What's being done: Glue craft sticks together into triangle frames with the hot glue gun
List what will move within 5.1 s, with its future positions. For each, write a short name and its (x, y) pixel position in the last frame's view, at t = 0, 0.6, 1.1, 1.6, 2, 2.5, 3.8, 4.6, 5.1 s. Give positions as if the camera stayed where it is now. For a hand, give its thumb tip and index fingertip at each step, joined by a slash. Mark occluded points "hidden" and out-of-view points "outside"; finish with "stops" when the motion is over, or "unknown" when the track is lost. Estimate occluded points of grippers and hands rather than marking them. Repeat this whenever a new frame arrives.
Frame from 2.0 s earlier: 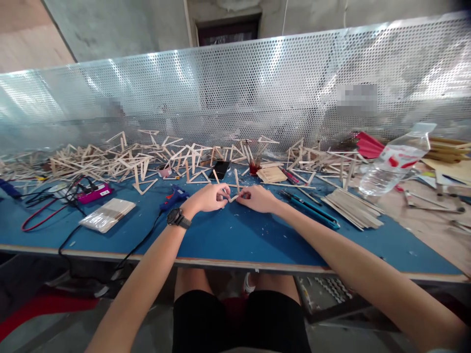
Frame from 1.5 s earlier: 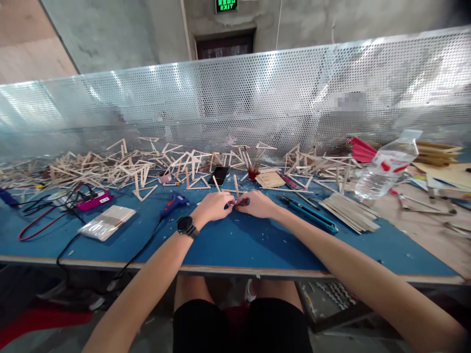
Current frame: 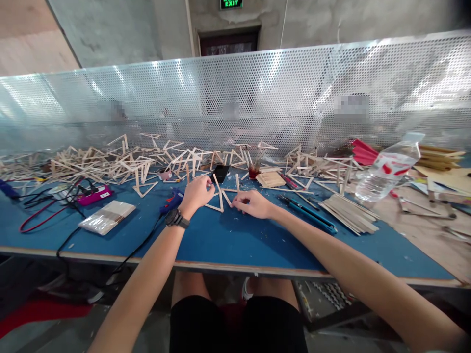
craft stick triangle frame with upright stick: (216, 198) (217, 201) (218, 202) (220, 193) (222, 205) (222, 206) (222, 176) (232, 171) (236, 173)
left hand: (213, 185)/(211, 186) (223, 184)/(226, 183) (224, 194)/(223, 194) (225, 183)/(225, 193) (224, 194)/(214, 198) (221, 198)/(212, 203) (221, 177)/(222, 177) (227, 183)/(233, 169) (226, 179)/(233, 176)
right hand: (234, 203)/(239, 212) (236, 199)/(240, 210) (237, 196)/(241, 209) (239, 197)/(243, 208) (237, 194)/(242, 204) (239, 198)/(233, 197) (233, 196)/(231, 200) (234, 196)/(231, 204) (234, 191)/(229, 189)

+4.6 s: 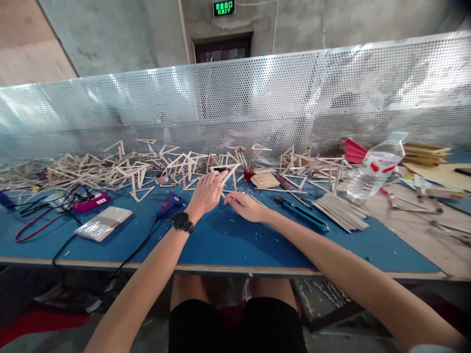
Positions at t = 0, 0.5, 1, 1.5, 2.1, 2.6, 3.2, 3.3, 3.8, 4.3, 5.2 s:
left hand: (221, 185)/(227, 171) (220, 182)/(227, 178) (222, 183)/(230, 177) (220, 183)/(230, 178) (219, 186)/(221, 179) (223, 206)/(221, 209) (220, 203)/(220, 205) (218, 202)/(219, 203) (220, 196)/(218, 195) (224, 192)/(222, 197) (203, 172)/(206, 176)
right hand: (228, 198)/(226, 205) (229, 193)/(223, 191) (229, 190)/(226, 190) (230, 190)/(227, 191) (237, 182)/(231, 180) (237, 183)/(232, 182) (241, 180)/(235, 178) stops

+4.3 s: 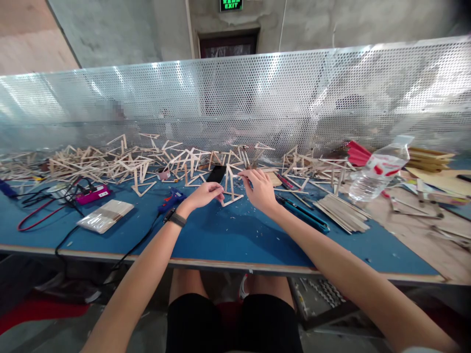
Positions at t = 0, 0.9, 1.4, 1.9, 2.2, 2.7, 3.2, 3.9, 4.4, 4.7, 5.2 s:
left hand: (226, 190)/(224, 195) (206, 169)/(209, 173) (220, 180)/(222, 180) (217, 175)/(218, 179) (216, 174)/(218, 179) (214, 173)/(215, 176) (212, 170)/(214, 176) (211, 187)/(210, 186) (228, 210)/(229, 210) (231, 208)/(228, 211) (223, 207)/(226, 208)

